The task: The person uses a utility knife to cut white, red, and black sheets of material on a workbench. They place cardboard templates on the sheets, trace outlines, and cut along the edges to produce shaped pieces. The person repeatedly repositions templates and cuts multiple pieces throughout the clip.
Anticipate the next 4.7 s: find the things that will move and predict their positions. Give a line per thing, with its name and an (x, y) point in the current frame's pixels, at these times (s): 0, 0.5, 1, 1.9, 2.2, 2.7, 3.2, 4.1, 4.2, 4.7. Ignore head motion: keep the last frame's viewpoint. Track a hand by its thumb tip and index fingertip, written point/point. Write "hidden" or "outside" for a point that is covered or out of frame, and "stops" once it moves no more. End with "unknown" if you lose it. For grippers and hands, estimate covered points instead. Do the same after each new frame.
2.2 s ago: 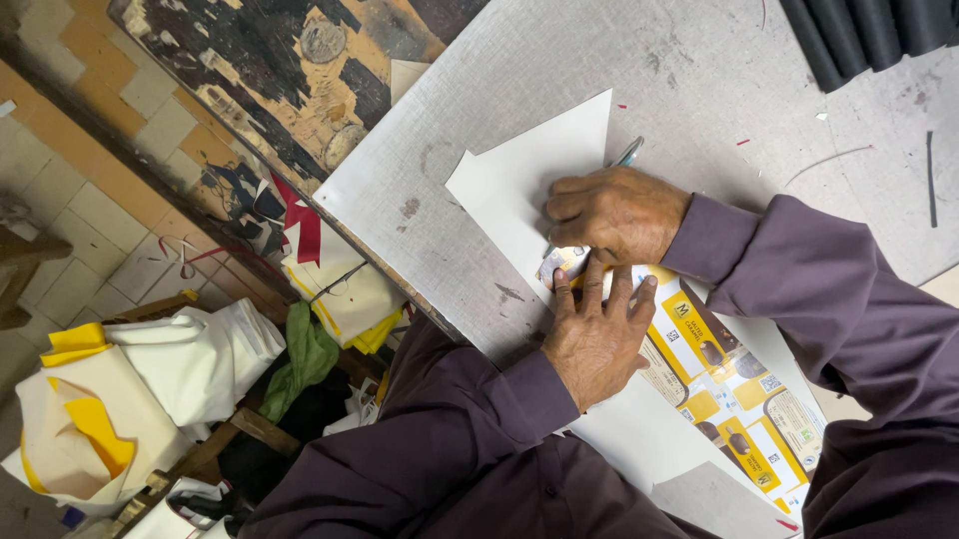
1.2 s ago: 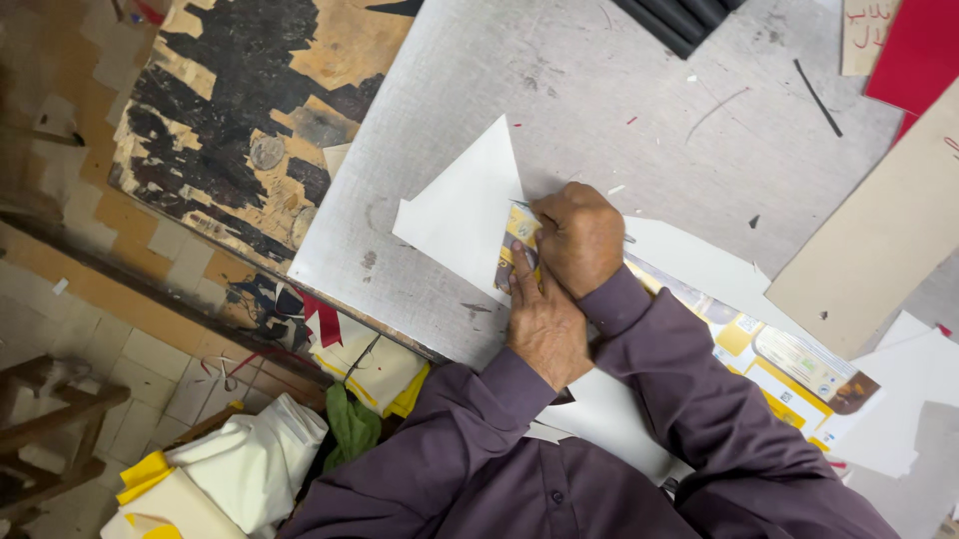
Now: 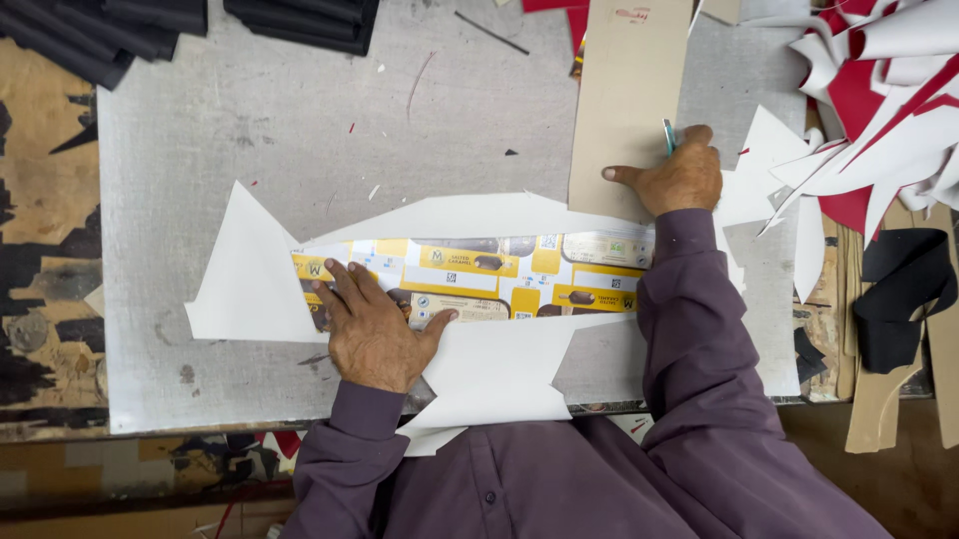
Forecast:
teal utility knife: (670, 138) (679, 50) (669, 23) (379, 236) (448, 239) (564, 239) (576, 236) (680, 239) (683, 239) (786, 266)
long yellow-printed template with tan back: (502, 279) (498, 277) (513, 280) (522, 266) (520, 267) (504, 279) (472, 278) (478, 275) (480, 276) (483, 268)
long tan cardboard template with red writing: (629, 90) (625, 53) outside (708, 94) stops
left hand: (450, 318)/(350, 269) (452, 317)/(349, 268) (458, 312)/(356, 268) (462, 313)/(364, 265) (459, 316)/(343, 273) (454, 318)/(336, 272) (536, 310)/(554, 260) (534, 312)/(550, 262) (535, 314)/(549, 263) (560, 304)/(562, 259)
right hand: (608, 174)/(687, 142) (612, 87)/(687, 65) (613, 65)/(628, 35) (351, 259)/(346, 242) (430, 243)/(411, 237) (540, 241)/(525, 236) (574, 244)/(558, 234) (671, 234)/(659, 230) (675, 235)/(662, 231) (763, 259)/(758, 251)

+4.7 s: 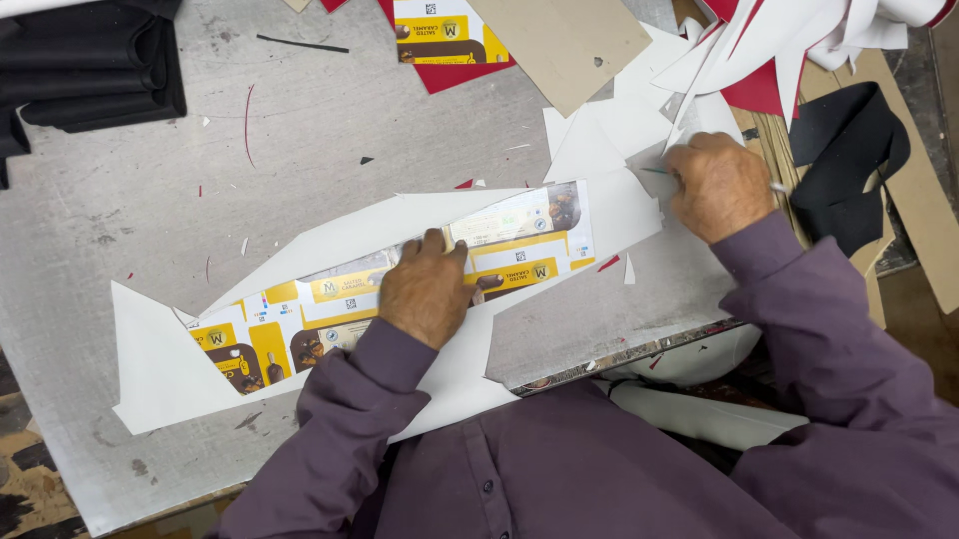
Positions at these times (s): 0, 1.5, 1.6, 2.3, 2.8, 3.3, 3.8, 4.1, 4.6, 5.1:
teal utility knife: (704, 178) hidden hidden (375, 351) (484, 312) (567, 257) (667, 190) (680, 134) (578, 201) (706, 141)
long yellow-printed template with tan back: (387, 281) (399, 295) (391, 297) (394, 291) (419, 270) (416, 274) (399, 293) (414, 359) (421, 370) (421, 370)
long white strip: hidden hidden hidden hidden hidden hidden (381, 274) (381, 274) (364, 313) (377, 229)
left hand: (477, 292)/(468, 245) (308, 311)/(353, 293) (314, 309)/(358, 291) (321, 304)/(368, 280) (401, 295)/(435, 259) (421, 296)/(484, 239) (379, 332)/(344, 241) (390, 383)/(416, 353) (362, 336)/(323, 254) (271, 259)/(277, 250)
right hand: (680, 177)/(672, 171) (332, 376)/(304, 372) (311, 381)/(285, 379) (342, 379)/(305, 365) (462, 329)/(425, 319) (588, 280)/(558, 272) (642, 205)/(643, 180) (629, 169)/(634, 149) (556, 237)/(560, 204) (652, 156)/(677, 122)

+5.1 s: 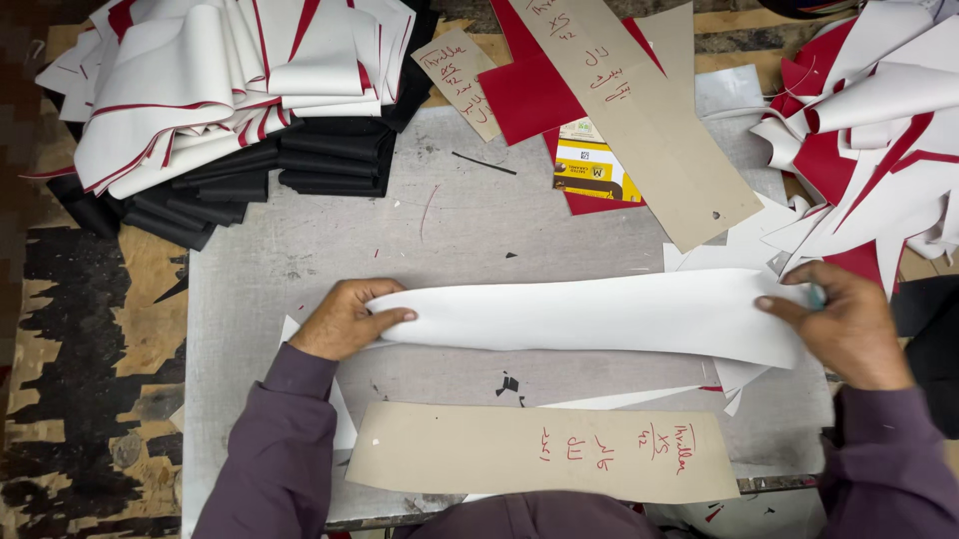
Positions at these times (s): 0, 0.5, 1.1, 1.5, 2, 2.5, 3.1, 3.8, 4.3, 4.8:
teal utility knife: (815, 296) (601, 224) (568, 237) (606, 525) (697, 286) (655, 296) (673, 324) (665, 281) (716, 177) (734, 183)
long white strip: (584, 316) (547, 285) (548, 297) (545, 292) (545, 292) (540, 298) (489, 315) (498, 265) (530, 217) (539, 219)
long red strip: (569, 172) (569, 172) (537, 132) (508, 329) (532, 223) (523, 222) (523, 222) (523, 222) (523, 222) (522, 246)
left hand: (414, 318)/(417, 311) (389, 284)/(373, 253) (498, 274)/(525, 273) (513, 234)/(511, 215) (411, 280)/(371, 241) (411, 304)/(409, 285) (399, 285)/(392, 261) (352, 211)/(346, 201) (374, 212)/(362, 212) (400, 214)/(371, 203)
right hand: (761, 300)/(787, 276) (588, 213)/(584, 200) (561, 244)/(556, 227) (599, 527)/(584, 501) (676, 287)/(684, 260) (636, 320)/(636, 279) (654, 370)/(639, 309) (640, 313)/(643, 295) (674, 211)/(691, 196) (688, 208)/(715, 185)

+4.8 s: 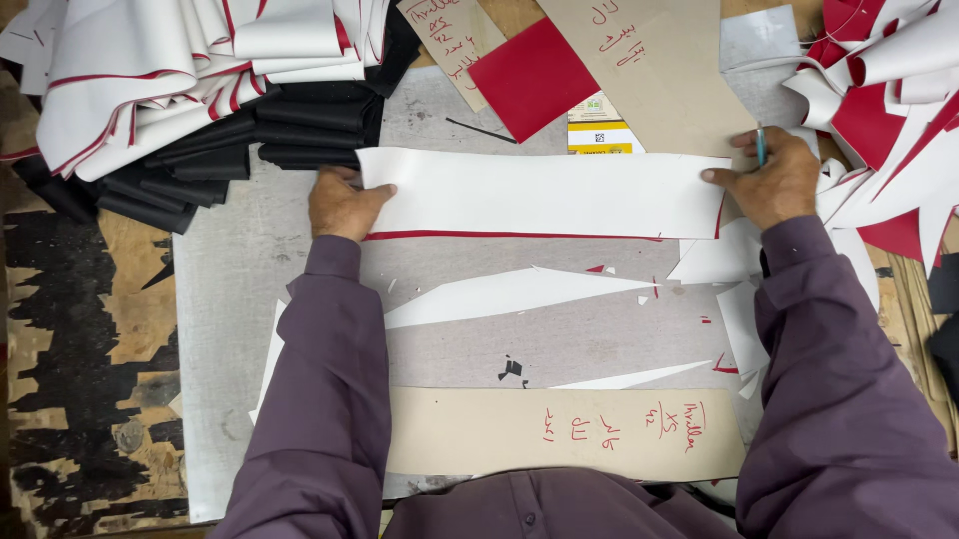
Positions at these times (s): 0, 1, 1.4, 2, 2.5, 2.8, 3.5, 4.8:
teal utility knife: (761, 145) (670, 320) (674, 324) (614, 293) (806, 346) (754, 302) (777, 385) (689, 398)
long white strip: (542, 193) (461, 304) outside (434, 73) stops
long red strip: (517, 235) (501, 322) outside (472, 104) (472, 104) (472, 104) (472, 104) hidden
triangular white offcut: (273, 356) (273, 356) (273, 356) (273, 356) (273, 356) (273, 356) (273, 356) (298, 362)
long tapered white offcut: (517, 290) (517, 290) (517, 290) (492, 294) (630, 360) (635, 356) (657, 395) hidden
small angular white offcut: (742, 326) (742, 326) (742, 326) (742, 326) (760, 321) (736, 315) (759, 369) hidden
left hand: (394, 188)/(363, 176) (493, 218)/(502, 204) (410, 8)/(427, 5) (418, 334)/(406, 296) (554, 352)/(555, 342) (636, 340)/(645, 301) (648, 326)/(659, 318) (379, 474)/(343, 383)
right hand: (708, 173)/(739, 147) (660, 304)/(676, 309) (664, 308)/(679, 313) (586, 310)/(602, 278) (745, 347)/(769, 336) (715, 307)/(723, 283) (762, 398)/(757, 374) (680, 436)/(685, 388)

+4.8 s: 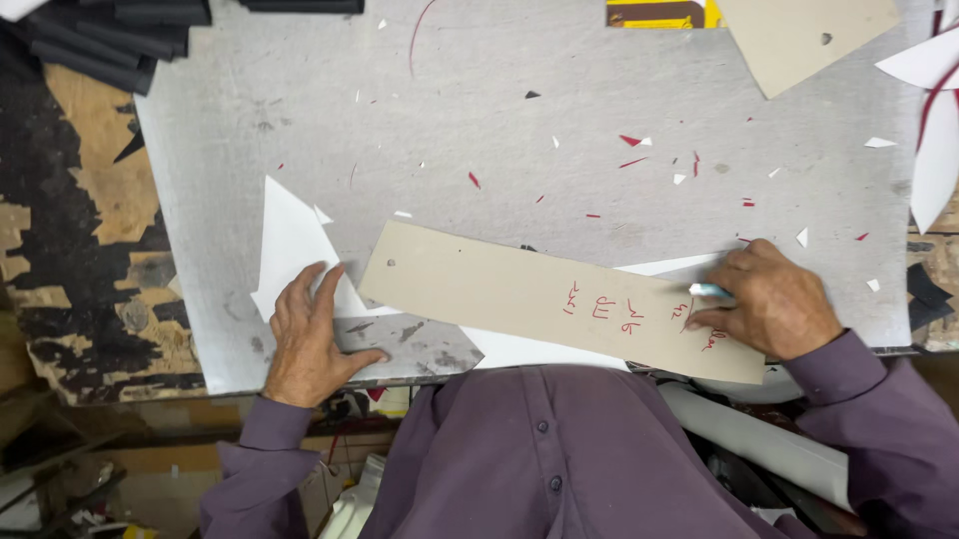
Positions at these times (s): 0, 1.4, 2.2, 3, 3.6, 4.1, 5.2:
teal utility knife: (710, 290) (697, 289) (797, 279) (824, 260) (865, 270) outside (873, 302)
long yellow-printed template with tan back: (562, 304) outside (415, 11) stops
large irregular white sheet: (539, 353) (539, 353) (547, 287) (572, 219) (573, 210) (599, 199) (577, 180)
triangular white offcut: (297, 247) hidden (411, 42) stops
left hand: (388, 357)/(345, 267) (364, 39)/(341, 35) (551, 178)/(524, 186) (486, 168)/(438, 123) (475, 240)/(462, 218) (467, 202)/(459, 137) (435, 232)/(412, 216)
right hand: (694, 328)/(707, 280) (658, 287)/(679, 248) (696, 264)/(729, 221) (762, 280)/(799, 233) (794, 289)/(862, 259) (900, 255)/(915, 248) (806, 288)/(872, 262)

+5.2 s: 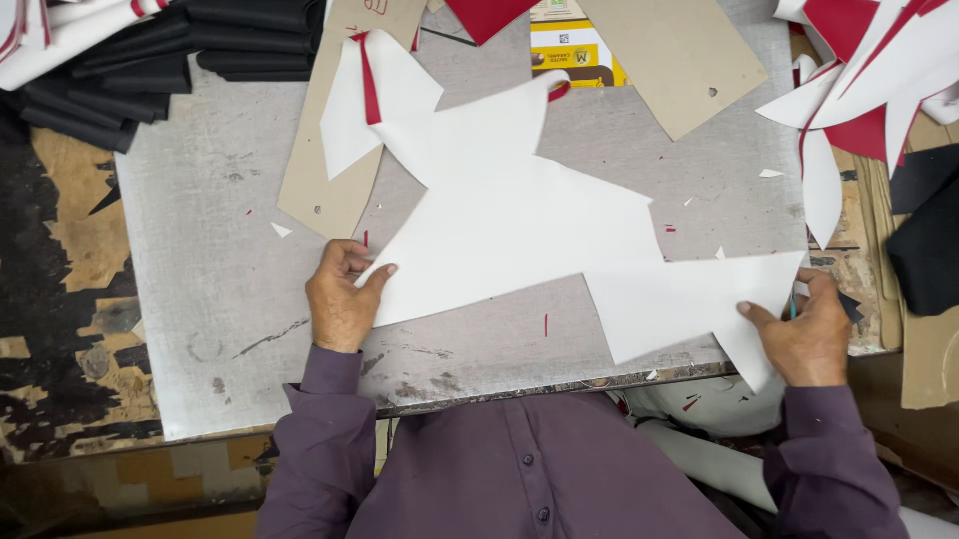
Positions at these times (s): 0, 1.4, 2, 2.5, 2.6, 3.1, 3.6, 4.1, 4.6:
teal utility knife: (791, 310) hidden hidden (753, 222) stops
large irregular white sheet: (524, 217) (506, 236) (502, 243) stops
red rectangular piece with white back: (487, 15) outside (554, 9) (645, 5) stops
short yellow-printed carton template: (572, 51) (572, 51) (572, 51) (572, 51) (569, 33) (562, 35) (507, 148) (505, 260) (502, 266)
left hand: (396, 268)/(374, 254) (393, 286)/(383, 278) (396, 287)/(385, 280) (398, 284)/(386, 276) (397, 282)/(385, 274) (402, 283)/(391, 276) (392, 282)/(380, 268) (449, 329)/(423, 268) (441, 328)/(423, 297)
right hand: (738, 304)/(791, 278) (511, 46)/(508, 16) (605, 42)/(601, 29) (630, 80)/(679, 57) (585, 92)/(650, 60) (569, 73)/(656, 17) (625, 204)/(615, 178) (605, 223)/(624, 183) (603, 296)/(611, 253)

